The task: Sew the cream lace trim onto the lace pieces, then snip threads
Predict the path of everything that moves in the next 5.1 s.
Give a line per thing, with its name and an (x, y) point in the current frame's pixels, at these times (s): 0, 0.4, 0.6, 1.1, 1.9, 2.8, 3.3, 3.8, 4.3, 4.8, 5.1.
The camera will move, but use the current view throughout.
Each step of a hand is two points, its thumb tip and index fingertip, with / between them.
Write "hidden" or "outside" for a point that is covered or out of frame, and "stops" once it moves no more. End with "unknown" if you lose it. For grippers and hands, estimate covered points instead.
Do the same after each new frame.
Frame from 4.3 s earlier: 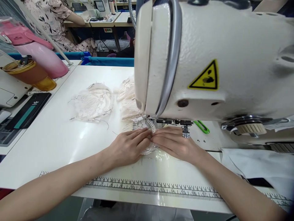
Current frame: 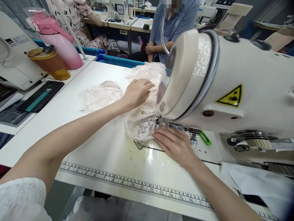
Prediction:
cream lace piece with trim: (142, 127) (146, 125) (148, 127) (150, 128) (153, 129) (153, 127) (154, 128) (152, 125) (151, 127) (150, 123) (150, 122)
left hand: (149, 92)/(152, 93) (132, 133)/(139, 131) (142, 132)/(145, 132) (149, 136)/(147, 137) (147, 138)/(157, 132) (149, 138)/(156, 129) (152, 139)/(157, 129) (153, 138)/(159, 130) (151, 137)/(153, 134) (149, 136)/(158, 131) (149, 136)/(156, 130)
right hand: (158, 138)/(154, 135) (158, 136)/(155, 135) (154, 141)/(153, 133) (158, 141)/(155, 139) (161, 139)/(154, 140) (159, 139)/(154, 138) (164, 136)/(160, 134) (168, 133)/(161, 132) (162, 137)/(156, 134) (163, 137)/(155, 138) (162, 137)/(154, 137)

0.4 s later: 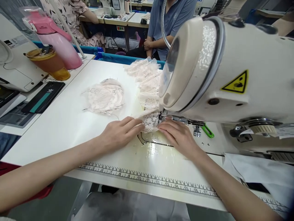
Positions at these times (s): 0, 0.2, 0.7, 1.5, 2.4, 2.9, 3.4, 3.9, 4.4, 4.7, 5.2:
cream lace piece with trim: (149, 121) (151, 122) (153, 123) (156, 124) (156, 123) (157, 123) (155, 121) (154, 122) (153, 118) stops
left hand: (136, 129)/(143, 127) (146, 127)/(148, 127) (153, 131)/(151, 132) (151, 133)/(160, 127) (153, 133)/(159, 124) (156, 133)/(160, 124) (156, 133)/(162, 125) (154, 132)/(157, 129) (153, 131)/(161, 126) (153, 131)/(159, 125) (154, 131)/(159, 124)
right hand: (162, 131)/(158, 130) (158, 135)/(157, 128) (162, 135)/(159, 134) (164, 134)/(158, 135) (163, 133)/(157, 133) (167, 130)/(164, 128) (171, 127)/(164, 127) (165, 132)/(159, 129) (166, 131)/(158, 132) (165, 131)/(157, 132) (165, 131)/(157, 129)

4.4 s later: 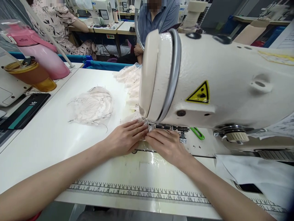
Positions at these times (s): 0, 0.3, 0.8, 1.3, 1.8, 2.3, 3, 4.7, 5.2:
cream lace piece with trim: (142, 125) (141, 124) (142, 124) (142, 123) (140, 119) (138, 119) (136, 117) (137, 119) (137, 119)
cream lace piece with trim: (92, 107) (92, 107) (92, 107) (92, 107) (92, 107) (92, 107) (92, 107) (94, 106) (45, 94)
left hand: (141, 139)/(150, 132) (141, 138)/(148, 131) (142, 138)/(148, 130) (144, 139)/(149, 130) (143, 137)/(149, 128) (142, 139)/(147, 130) (142, 137)/(146, 127) (99, 109)/(101, 100) (18, 78)/(26, 81)
right hand: (156, 138)/(148, 139) (155, 138)/(147, 139) (155, 137)/(147, 135) (155, 133)/(150, 131) (154, 130)/(152, 127) (153, 140)/(151, 132) (154, 138)/(149, 132) unknown

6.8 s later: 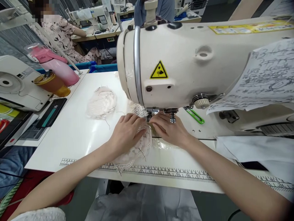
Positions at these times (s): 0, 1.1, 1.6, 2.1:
cream lace piece with trim: (136, 142) (137, 141) (137, 131) (136, 131)
left hand: (145, 129)/(146, 123) (145, 125)/(148, 121) (146, 124)/(150, 118) (146, 124)/(149, 118)
right hand: (155, 124)/(151, 123) (162, 125)/(154, 127) (160, 124)/(151, 122) (161, 122)/(152, 121)

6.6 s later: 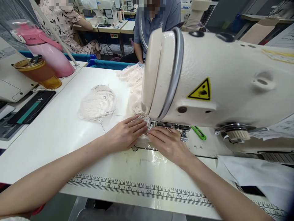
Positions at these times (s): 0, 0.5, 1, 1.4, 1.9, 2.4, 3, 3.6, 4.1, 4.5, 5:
left hand: (139, 135)/(148, 129) (143, 137)/(147, 127) (145, 137)/(149, 127) (144, 138)/(149, 127) (142, 136)/(150, 133) (139, 135)/(144, 136) (142, 139)/(140, 142) (141, 142)/(151, 129) (139, 141)/(150, 131) (139, 141)/(150, 130) (141, 143)/(150, 129)

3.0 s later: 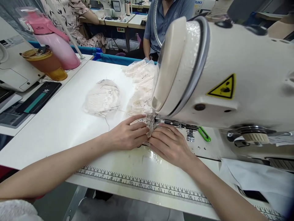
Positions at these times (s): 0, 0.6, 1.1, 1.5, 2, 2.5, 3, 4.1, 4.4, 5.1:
cream lace piece with trim: (147, 125) (146, 125) (145, 126) (145, 126) (147, 126) (148, 125) (147, 121) (145, 116) (144, 115) (142, 112)
left hand: (147, 136)/(143, 138) (144, 138)/(155, 127) (142, 138)/(154, 128) (142, 138)/(154, 127) (144, 139)/(154, 127) (144, 139)/(157, 127) (148, 139)/(156, 134) (147, 131)/(150, 127) (146, 130)/(154, 125) (148, 132)/(154, 125)
right hand: (153, 140)/(149, 141) (154, 143)/(148, 144) (152, 143)/(149, 145) (152, 141)/(149, 145) (159, 140)/(152, 142) (166, 134)/(159, 136) (164, 133)/(160, 134) (159, 134)/(154, 131) (160, 132)/(156, 129) (163, 130)/(158, 123)

